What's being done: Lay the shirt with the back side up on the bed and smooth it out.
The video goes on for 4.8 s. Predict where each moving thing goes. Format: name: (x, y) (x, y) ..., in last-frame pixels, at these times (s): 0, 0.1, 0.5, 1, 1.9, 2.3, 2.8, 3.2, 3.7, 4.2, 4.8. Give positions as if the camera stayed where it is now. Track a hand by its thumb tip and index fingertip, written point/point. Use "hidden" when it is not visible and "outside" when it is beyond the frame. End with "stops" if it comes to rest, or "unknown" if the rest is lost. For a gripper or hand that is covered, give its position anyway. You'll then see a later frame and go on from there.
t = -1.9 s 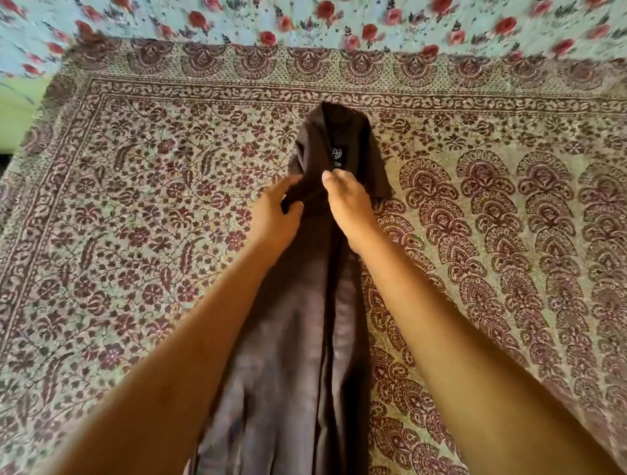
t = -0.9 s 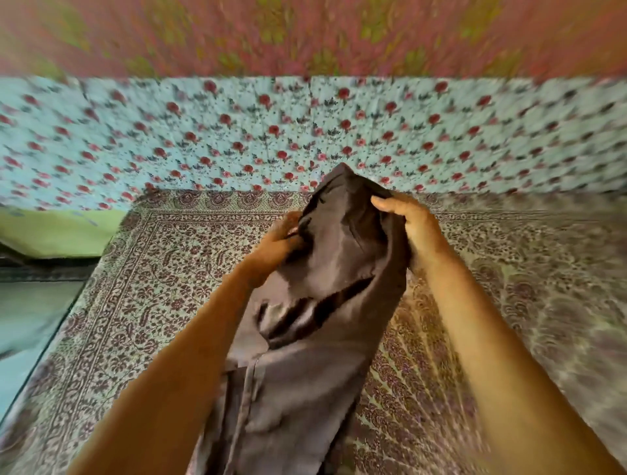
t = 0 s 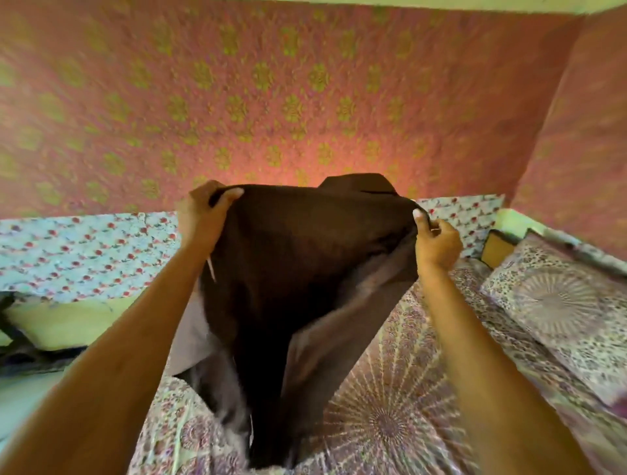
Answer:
dark brown long-sleeved shirt: (294, 304) (298, 306) (360, 337) (393, 347) (336, 361) (331, 373) (333, 375) (337, 375) (336, 379) (339, 375) (331, 375)
left hand: (238, 184)/(232, 196) (238, 175)/(225, 190) (222, 191)/(211, 211) (250, 212)/(260, 222) (277, 307)/(273, 303) (282, 317)/(276, 309) (289, 317)/(284, 311) (302, 330)/(297, 322) (287, 388)/(281, 380) (282, 469)/(278, 437) (238, 461)/(214, 460)
right hand: (418, 207)/(419, 229) (437, 204)/(439, 232) (511, 180)/(525, 224) (494, 215)/(500, 238) (384, 304)/(374, 293) (369, 313)/(364, 304) (354, 317)/(357, 308) (351, 329)/(357, 321) (364, 377)/(370, 366) (363, 465)/(364, 454) (283, 439)/(282, 422)

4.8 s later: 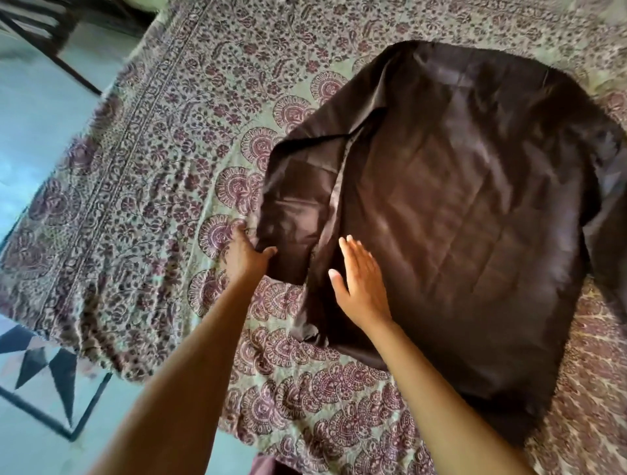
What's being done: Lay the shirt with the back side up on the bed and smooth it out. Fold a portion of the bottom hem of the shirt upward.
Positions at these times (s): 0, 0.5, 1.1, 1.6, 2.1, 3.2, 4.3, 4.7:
dark brown long-sleeved shirt: (456, 215) (431, 194) (438, 201) (427, 215) (442, 211) (427, 240) (434, 250) (439, 250)
left hand: (274, 249)/(247, 232) (209, 213)/(201, 196) (293, 270)/(304, 271) (239, 291)/(236, 281) (252, 307)/(253, 292) (269, 340)/(251, 327) (268, 395)/(298, 373) (312, 355)/(309, 343)
right hand: (333, 267)/(343, 239) (307, 250)/(335, 228) (307, 277)/(305, 266) (352, 331)/(346, 320) (445, 407)/(435, 425) (412, 427)/(420, 437) (362, 441)/(375, 412) (411, 387)/(410, 384)

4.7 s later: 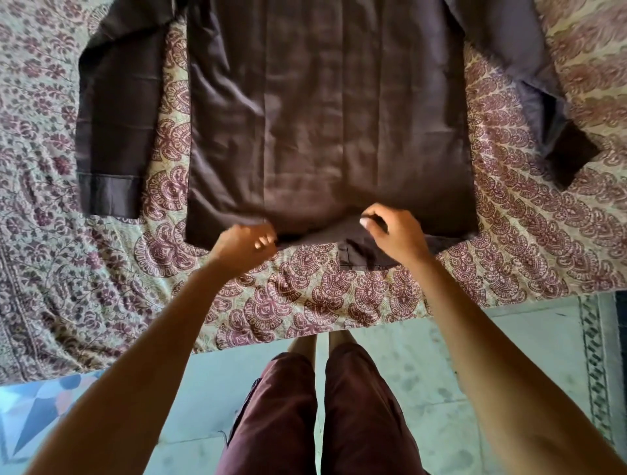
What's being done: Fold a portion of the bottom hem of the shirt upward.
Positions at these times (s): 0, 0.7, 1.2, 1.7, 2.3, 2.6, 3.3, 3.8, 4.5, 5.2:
dark brown long-sleeved shirt: (325, 83) (326, 85) (329, 85) (330, 89) (328, 89) (328, 92) (331, 96) (331, 102) (331, 107) (325, 91)
left hand: (275, 243)/(270, 238) (292, 214)/(290, 200) (287, 250)/(293, 244) (294, 224)/(292, 227) (309, 272)/(314, 248) (316, 273)/(322, 262) (320, 261)/(326, 259) (324, 275)/(333, 276) (306, 285)/(320, 276) (193, 251)/(199, 243)
right hand: (365, 217)/(364, 217) (341, 277)/(346, 254) (351, 248)/(360, 248) (321, 234)/(312, 237) (328, 245)/(327, 250) (349, 264)/(349, 260) (371, 259)/(368, 253) (360, 275)/(353, 273) (349, 274)/(348, 269) (417, 241)/(421, 226)

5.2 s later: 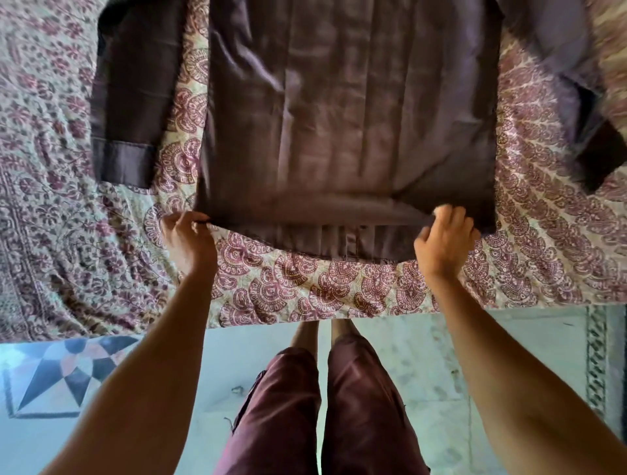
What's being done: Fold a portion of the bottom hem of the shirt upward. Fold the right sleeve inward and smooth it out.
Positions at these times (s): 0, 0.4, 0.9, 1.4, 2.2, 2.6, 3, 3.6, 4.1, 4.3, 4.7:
dark brown long-sleeved shirt: (351, 69) (348, 80) (352, 82) (356, 84) (354, 82) (347, 55) (351, 50) (352, 33) (350, 35) (352, 35) (356, 22)
left hand: (202, 226)/(208, 218) (194, 217)/(195, 209) (212, 210)/(204, 221) (254, 225)/(253, 222) (293, 233)/(293, 215) (235, 193)/(212, 167) (255, 162)/(243, 134) (278, 119)/(257, 99) (346, 96)/(335, 74) (344, 92)/(330, 74) (414, 56)/(403, 35)
right hand: (431, 234)/(437, 219) (454, 263)/(460, 254) (489, 230)/(488, 239) (385, 246)/(390, 235) (352, 240)/(349, 228) (340, 219)/(341, 209) (338, 172)/(353, 140) (440, 132)/(460, 113) (448, 81)/(474, 62) (472, 74)/(494, 60) (552, 30)/(557, 27)

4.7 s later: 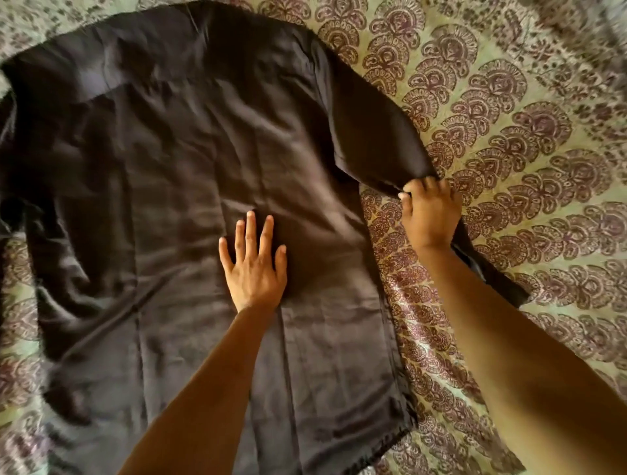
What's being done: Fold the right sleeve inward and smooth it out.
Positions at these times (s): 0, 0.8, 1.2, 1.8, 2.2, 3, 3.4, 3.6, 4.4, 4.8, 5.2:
dark brown long-sleeved shirt: (206, 230) (207, 237) (205, 236) (206, 234) (223, 240) (211, 237) (210, 238) (209, 239) (206, 230) (216, 228) (220, 221)
left hand: (280, 246)/(266, 220) (280, 246)/(266, 220) (280, 245)/(266, 219) (281, 245)/(267, 217) (181, 251)/(166, 222) (82, 256)/(65, 226) (109, 321)/(91, 292) (78, 316)/(56, 288) (45, 99)/(36, 84) (87, 72)/(69, 55) (59, 36)/(68, 27)
right hand: (409, 194)/(414, 188) (356, 123)/(361, 141) (344, 164)/(364, 167) (370, 220)/(385, 207) (236, 256)/(244, 219) (212, 260)/(225, 223) (214, 262)/(224, 224) (211, 262)/(224, 225) (219, 100)/(229, 70) (222, 70)/(237, 49) (234, 30)/outside

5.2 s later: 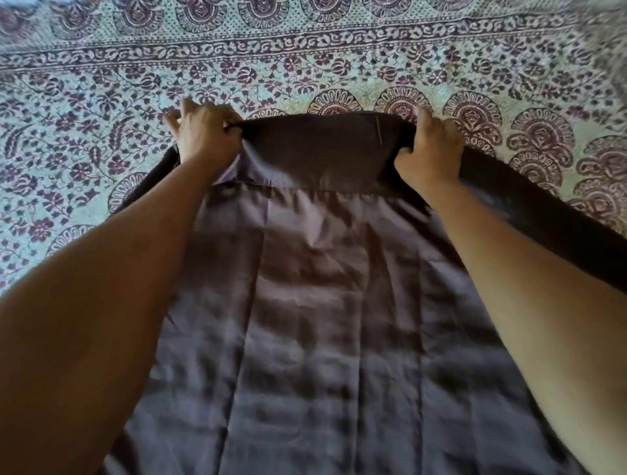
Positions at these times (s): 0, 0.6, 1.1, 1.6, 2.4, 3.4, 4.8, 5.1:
dark brown long-sleeved shirt: (333, 357) (332, 341) (330, 330) (332, 327) (334, 340) (325, 382) (334, 392) (324, 414)
left hand: (229, 128)/(238, 119) (306, 96)/(301, 122) (308, 74)/(315, 62) (305, 111)/(284, 125) (202, 134)/(194, 111) (178, 258)/(171, 223) (360, 276)/(346, 237) (395, 296)/(378, 263)
right hand: (411, 147)/(420, 107) (370, 121)/(373, 119) (375, 85)/(377, 74) (385, 111)/(396, 131) (361, 153)/(373, 120) (350, 256)/(362, 213) (479, 221)/(504, 187) (610, 362)/outside

